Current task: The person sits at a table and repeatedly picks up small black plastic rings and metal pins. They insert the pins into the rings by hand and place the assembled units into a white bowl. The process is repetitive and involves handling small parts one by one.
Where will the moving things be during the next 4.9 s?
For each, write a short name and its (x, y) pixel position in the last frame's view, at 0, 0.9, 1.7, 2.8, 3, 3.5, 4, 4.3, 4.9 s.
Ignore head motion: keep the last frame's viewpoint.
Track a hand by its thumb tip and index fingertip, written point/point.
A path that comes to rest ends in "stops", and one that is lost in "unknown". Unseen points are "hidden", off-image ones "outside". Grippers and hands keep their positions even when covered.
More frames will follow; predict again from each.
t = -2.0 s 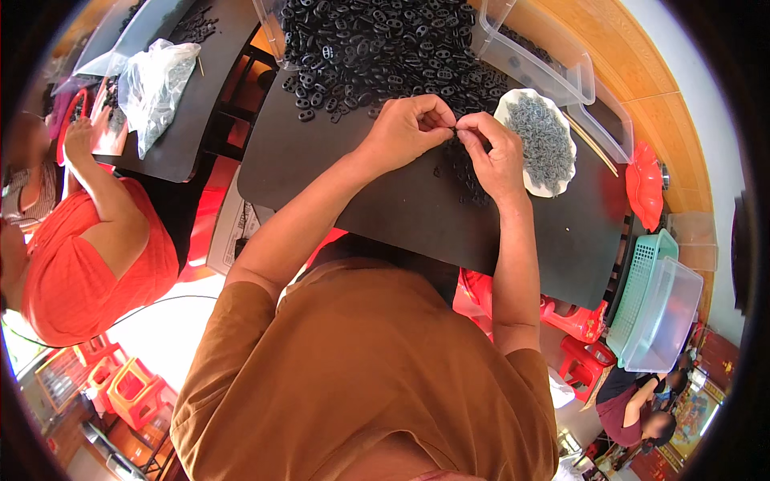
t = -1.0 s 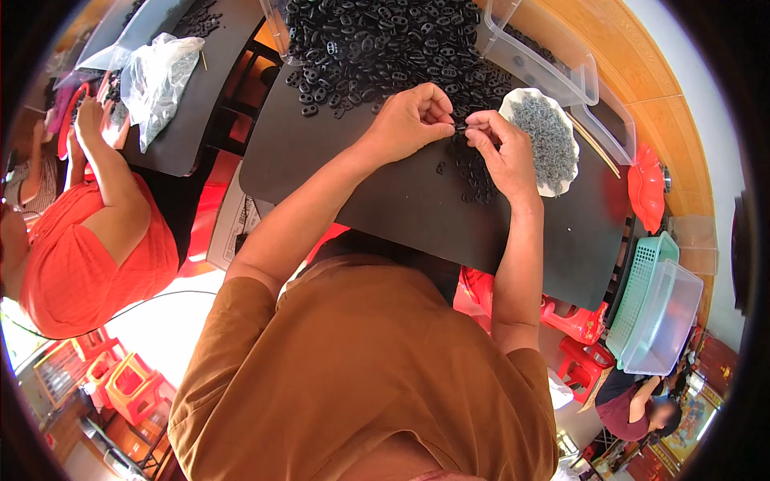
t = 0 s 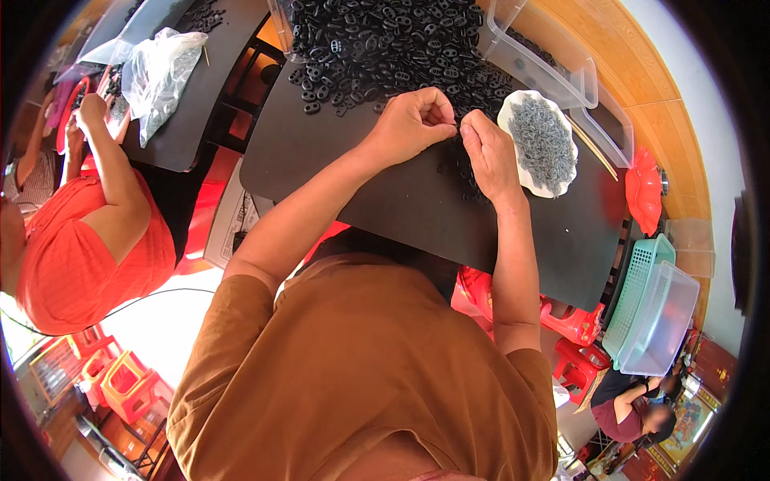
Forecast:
small black plastic clip: (458, 125) (458, 126) (440, 135) (434, 132) (429, 135) hidden hidden hidden hidden
black oval plastic ring: hidden hidden hidden (428, 121) (429, 125) (427, 133) stops
left hand: (451, 129)/(447, 121) (449, 130)/(444, 125) (378, 124)/(383, 115) (419, 120)/(424, 112) (421, 128)/(426, 118) (418, 136)/(422, 126) stops
right hand: (465, 125)/(469, 132) (462, 126)/(467, 133) (445, 139)/(448, 139) (435, 139)/(440, 124) (432, 142)/(438, 127) (426, 142)/(432, 130) (433, 143)/(438, 132) stops

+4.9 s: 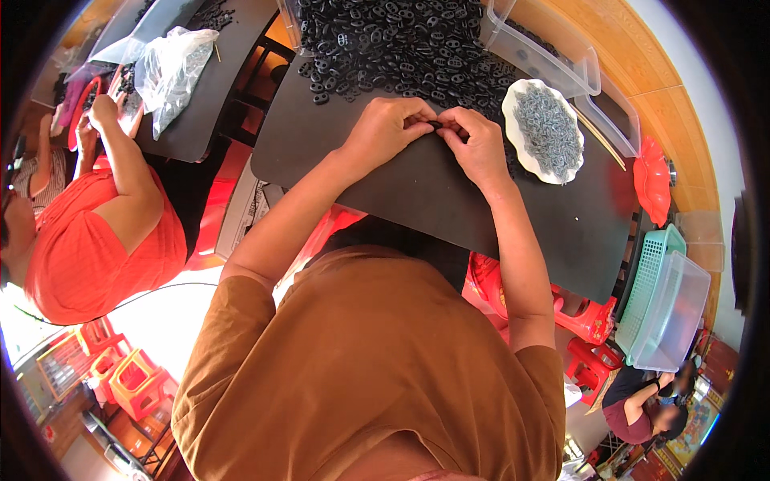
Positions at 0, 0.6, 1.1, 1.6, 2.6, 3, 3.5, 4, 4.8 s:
left hand: (428, 126)/(431, 118) (424, 125)/(426, 117) (425, 125)/(426, 118) (426, 124)/(427, 118) (425, 133)/(425, 131) (427, 135)/(427, 133) (425, 135)/(423, 133) (433, 120)/(434, 114) (439, 134)/(443, 120)
right hand: (441, 129)/(441, 117) (443, 128)/(443, 113) (440, 129)/(443, 122) (442, 127)/(444, 124) (444, 137)/(445, 136) (447, 140)/(446, 138) (444, 139)/(448, 142) (448, 125)/(451, 115) (454, 130)/(455, 122)

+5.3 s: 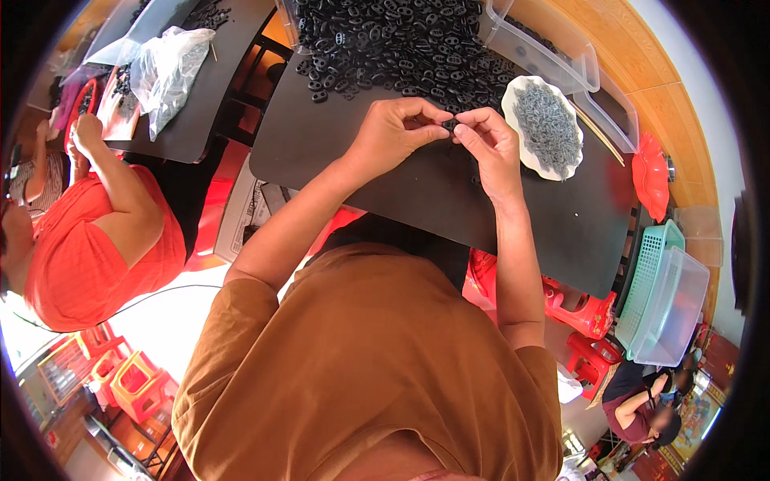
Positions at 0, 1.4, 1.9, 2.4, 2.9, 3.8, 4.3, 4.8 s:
left hand: (442, 133)/(444, 121) (444, 134)/(446, 120) (443, 133)/(440, 116) (438, 130)/(438, 117) (435, 140)/(440, 127) (436, 136)/(441, 129) (431, 138)/(439, 130) (439, 160)/(444, 154)
right hand: (456, 128)/(456, 121) (459, 131)/(458, 124) (454, 134)/(458, 121) (449, 135)/(451, 127) (450, 140)/(450, 132) (532, 57)/(532, 45) (558, 86)/(559, 82) (539, 112)/(542, 112)

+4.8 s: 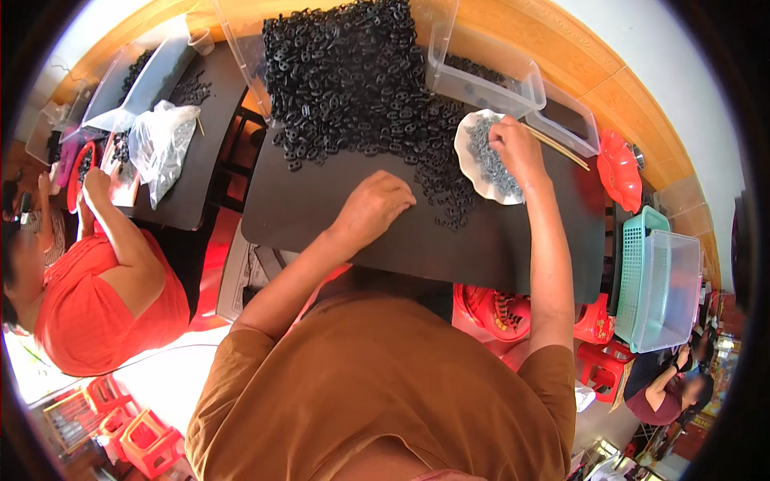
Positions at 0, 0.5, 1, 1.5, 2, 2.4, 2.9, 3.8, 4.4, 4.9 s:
small black plastic clip: (411, 203) (401, 199) (409, 186) (417, 174) (427, 152) (423, 149) (429, 148) (426, 154) stops
small metal pin: hidden hidden hidden hidden hidden (480, 141) (434, 147) (429, 153) (429, 155) hidden
left hand: (406, 207)/(409, 202) (397, 203)/(399, 191) (404, 200)/(401, 194) (412, 176)/(415, 171) (424, 155)/(427, 150) (421, 153)/(423, 145) (424, 153)/(423, 146) (424, 161)/(419, 153) (424, 161)/(419, 155) (423, 166)/(420, 160)
right hand: (494, 143)/(497, 143) (501, 135)/(501, 133) (501, 142)/(501, 137) (488, 146)/(488, 140) (475, 145)/(478, 144) (481, 142)/(483, 140) (439, 145)/(441, 142) (433, 154)/(433, 151) (436, 156)/(432, 150) (432, 159)/(434, 158)

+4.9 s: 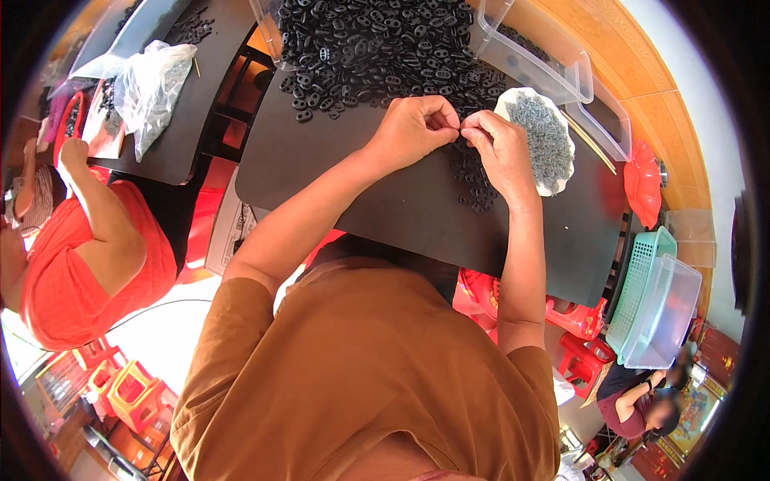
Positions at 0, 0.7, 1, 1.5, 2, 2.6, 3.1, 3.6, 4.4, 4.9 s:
small black plastic clip: (460, 130) (464, 121) (461, 114) (436, 141) (441, 137) (442, 135) hidden hidden hidden hidden
black oval plastic ring: hidden hidden hidden hidden (410, 81) (433, 124) (427, 131) (418, 132) (433, 135) (441, 130)
left hand: (453, 135)/(451, 127) (459, 127)/(454, 121) (455, 117)/(454, 110) (380, 89)/(383, 77) (401, 89)/(404, 79) (423, 123)/(428, 113) (413, 130)/(423, 119) (403, 131)/(409, 121) (424, 140)/(423, 128) (432, 140)/(432, 126)
right hand: (466, 129)/(468, 129) (467, 126)/(471, 114) (458, 121)/(465, 117) (438, 147)/(440, 145) (442, 143)/(445, 142) (445, 139)/(446, 135) (438, 138)/(440, 133) (426, 140)/(431, 138) (440, 136)/(443, 134) (446, 129)/(452, 128)

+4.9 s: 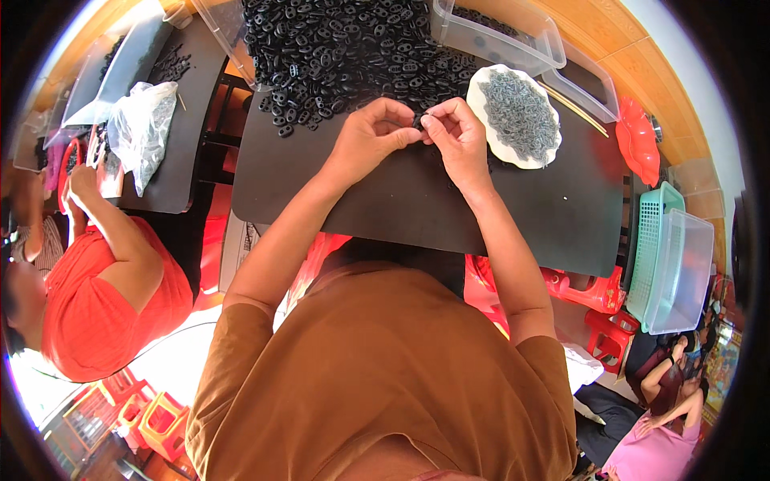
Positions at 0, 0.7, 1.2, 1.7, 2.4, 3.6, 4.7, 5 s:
black oval plastic ring: (419, 121) (408, 118) (410, 121) (412, 130) (407, 136) (407, 141) (406, 143) (414, 126)
left hand: (412, 132)/(409, 119) (394, 119)/(402, 108) (401, 123)/(407, 112) (402, 134)/(407, 123) (398, 138)/(402, 130) (397, 141)/(402, 133) (399, 143)/(401, 137) (397, 130)/(403, 120)
right hand: (423, 119)/(429, 118) (413, 133)/(414, 130) (412, 136)/(415, 134) (411, 141)/(417, 142) (410, 143)/(415, 130) (412, 146)/(413, 135) (414, 144)/(416, 143) (420, 129)/(424, 125)

